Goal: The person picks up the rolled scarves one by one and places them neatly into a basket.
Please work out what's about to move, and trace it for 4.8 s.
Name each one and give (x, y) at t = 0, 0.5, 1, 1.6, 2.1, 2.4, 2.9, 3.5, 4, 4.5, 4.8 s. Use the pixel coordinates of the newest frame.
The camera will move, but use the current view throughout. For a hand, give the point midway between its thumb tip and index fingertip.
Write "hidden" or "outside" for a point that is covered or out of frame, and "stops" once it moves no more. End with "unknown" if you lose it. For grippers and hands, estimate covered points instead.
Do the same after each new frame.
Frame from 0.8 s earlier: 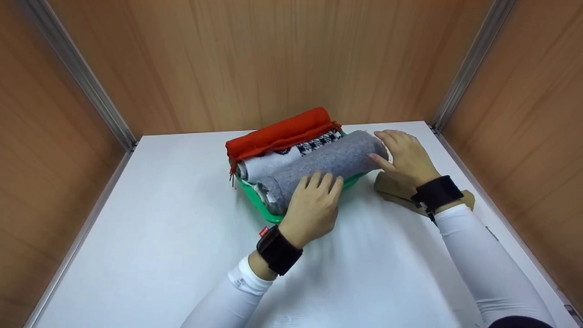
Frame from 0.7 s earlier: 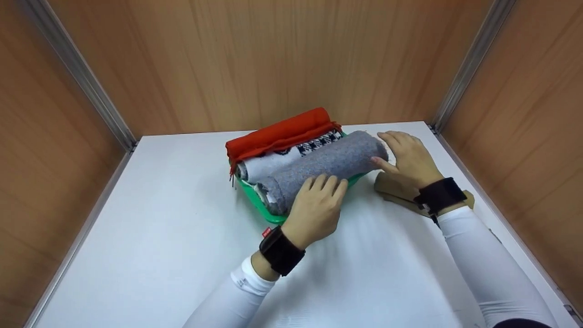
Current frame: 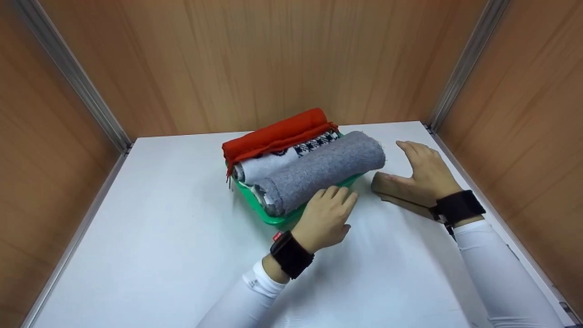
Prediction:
rolled olive-tan scarf: (414, 198) (414, 198) (414, 198) (414, 198) (418, 196) (417, 196) (413, 198) (400, 204) (386, 211) (378, 217) (377, 218)
left hand: (349, 211) (353, 214) (355, 217) (358, 220) (359, 218) (360, 218) (363, 214) (362, 215) (363, 217) (361, 219) (358, 219)
right hand: (387, 161) (406, 172) (418, 181) (422, 195) (422, 201) (423, 202) (422, 205) (411, 210) (398, 213) (386, 218) (384, 218)

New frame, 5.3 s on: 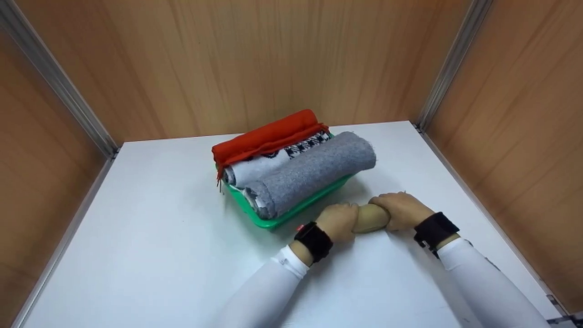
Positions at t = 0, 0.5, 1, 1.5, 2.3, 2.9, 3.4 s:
rolled olive-tan scarf: (368, 218) (369, 214) (369, 208) (369, 200) (361, 185) (351, 173) (339, 167)
left hand: (347, 225) (348, 222) (350, 213) (350, 207) (341, 191) (331, 180) (321, 176)
right hand: (376, 218) (374, 213) (377, 204) (380, 197) (371, 179) (362, 167) (352, 161)

